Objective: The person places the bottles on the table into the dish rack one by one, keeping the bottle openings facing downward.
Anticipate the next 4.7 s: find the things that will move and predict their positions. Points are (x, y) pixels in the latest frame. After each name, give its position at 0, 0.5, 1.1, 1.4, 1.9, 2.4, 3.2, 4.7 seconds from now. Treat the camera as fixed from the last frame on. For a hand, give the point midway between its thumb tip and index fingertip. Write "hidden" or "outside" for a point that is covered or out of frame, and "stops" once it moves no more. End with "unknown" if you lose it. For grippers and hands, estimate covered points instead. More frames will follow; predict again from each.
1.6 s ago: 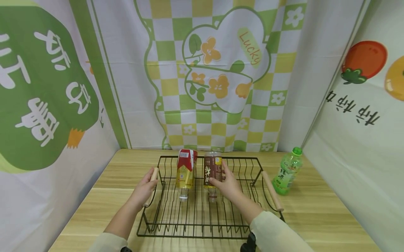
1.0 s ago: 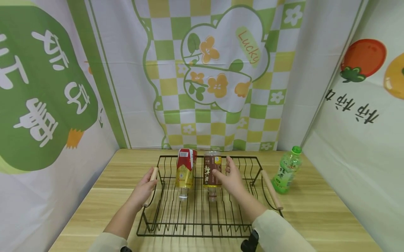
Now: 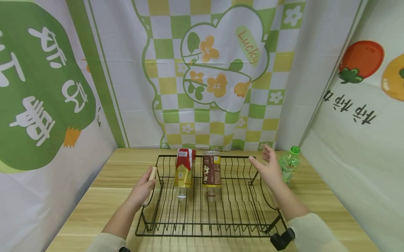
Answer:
green plastic tea bottle: (287, 169) (287, 169) (287, 169) (286, 170) (286, 170) (286, 170) (287, 164) (253, 161)
right hand: (260, 149) (285, 151) (298, 158) (297, 161) (294, 160) (294, 160) (295, 152) (253, 148)

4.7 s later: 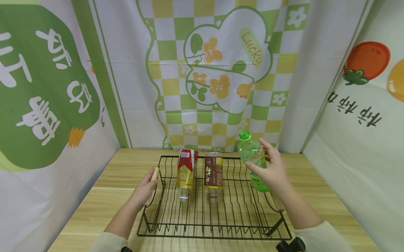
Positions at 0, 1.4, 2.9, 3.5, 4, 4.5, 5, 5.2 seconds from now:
green plastic tea bottle: (255, 162) (224, 182) (221, 182) (212, 168) (214, 162) stops
right hand: (256, 150) (217, 180) (217, 179) (227, 171) (225, 173) (225, 168) (221, 166) (221, 166)

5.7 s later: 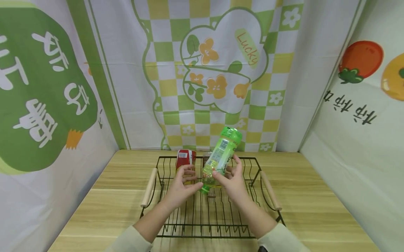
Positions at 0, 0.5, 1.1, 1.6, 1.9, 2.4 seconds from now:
green plastic tea bottle: (220, 159) (235, 154) (240, 162) (239, 169) stops
left hand: (200, 173) (173, 166) (158, 169) (157, 173) stops
right hand: (227, 162) (241, 157) (246, 163) (244, 169) stops

